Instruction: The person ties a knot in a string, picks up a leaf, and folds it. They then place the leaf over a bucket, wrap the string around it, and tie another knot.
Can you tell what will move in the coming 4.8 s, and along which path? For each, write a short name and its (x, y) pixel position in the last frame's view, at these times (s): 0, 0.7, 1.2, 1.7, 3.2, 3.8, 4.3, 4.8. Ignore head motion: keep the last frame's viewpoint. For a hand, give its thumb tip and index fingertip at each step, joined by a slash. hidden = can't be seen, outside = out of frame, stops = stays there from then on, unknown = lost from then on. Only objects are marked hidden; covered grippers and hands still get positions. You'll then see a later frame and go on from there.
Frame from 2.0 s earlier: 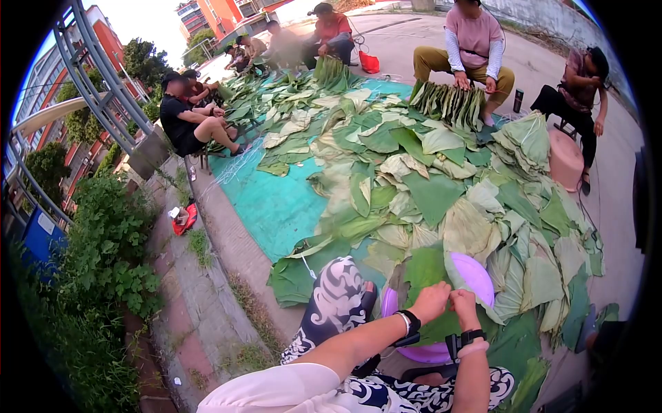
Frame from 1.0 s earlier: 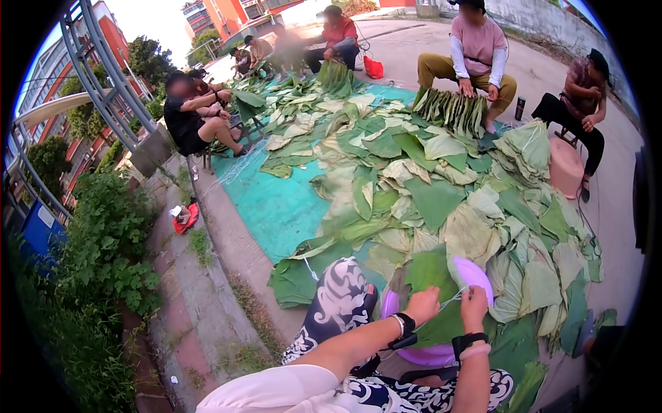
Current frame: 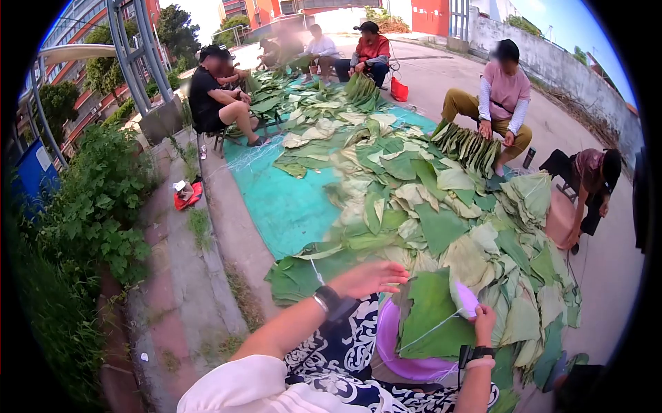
right hand: (478, 307)/(478, 306) (478, 355)/(487, 346) (504, 362)/(518, 347) (470, 356)/(480, 339) (471, 355)/(480, 345) (474, 356)/(482, 346) (473, 358)/(482, 349) (475, 363)/(484, 355)

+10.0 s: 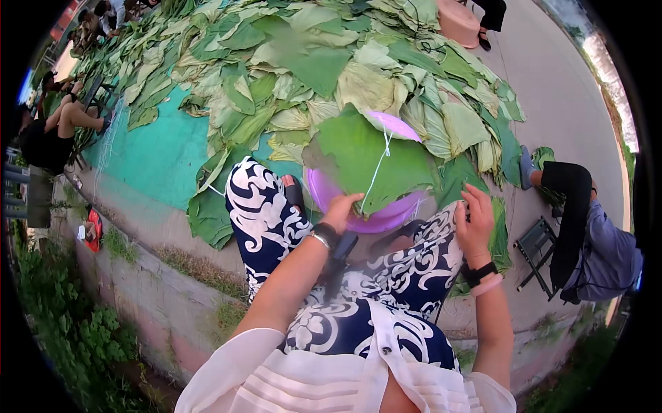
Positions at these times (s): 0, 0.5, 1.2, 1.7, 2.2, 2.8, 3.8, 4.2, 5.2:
tied bundle of green leaves: (372, 160) (350, 132) (176, 150) (220, 195) (225, 194) (275, 161) stops
left hand: (361, 194)/(361, 196) (339, 152)/(345, 153) (187, 175)/(191, 178) (236, 212)/(240, 214) (233, 230)/(242, 232) (176, 184)/(175, 176) (284, 145)/(272, 126) (294, 140)/(280, 123) (302, 136)/(291, 125)
right hand: (463, 205)/(466, 196) (459, 205)/(460, 196) (452, 203)/(454, 193) (444, 199)/(446, 191) (446, 197)/(449, 188) (456, 199)/(460, 191) (458, 234)/(456, 235) (435, 219)/(434, 218) (447, 202)/(444, 202)

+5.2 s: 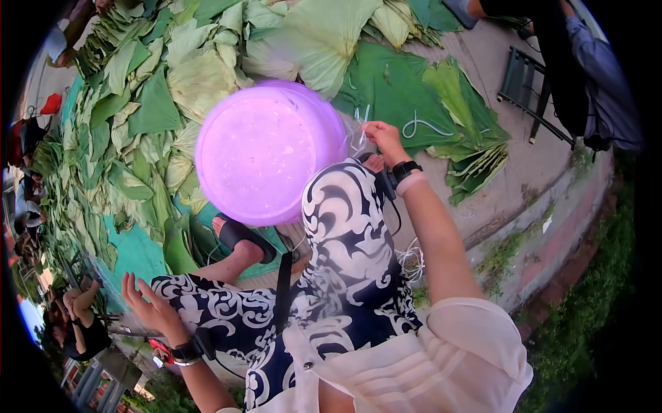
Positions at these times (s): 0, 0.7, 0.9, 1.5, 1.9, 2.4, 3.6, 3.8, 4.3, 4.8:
loose white string: (359, 132) (416, 134) (415, 119) (142, 327) (152, 321) (177, 315) (203, 309) (200, 308) (208, 312) (212, 305)
left hand: (139, 283)/(130, 275) (140, 293)/(133, 285) (142, 293)/(133, 286) (191, 338)/(192, 324) (179, 329)/(180, 317) (197, 332)/(198, 323) (196, 309)/(207, 301) (205, 312)/(213, 303) (206, 322)/(205, 300) (215, 310)/(227, 300)
right hand: (365, 127)/(363, 129) (425, 109)/(419, 97) (440, 92)/(427, 68) (149, 343)/(130, 312) (180, 327)/(179, 310) (193, 313)/(191, 302) (209, 296)/(216, 297) (210, 297)/(216, 297) (212, 293)/(218, 294) (215, 287)/(223, 290)

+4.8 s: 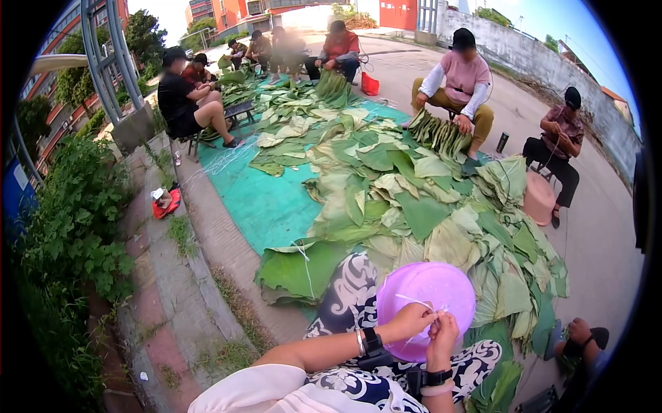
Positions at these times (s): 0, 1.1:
loose white string: (429, 313) (442, 317)
right hand: (443, 312)/(441, 317) (460, 313)/(456, 314)

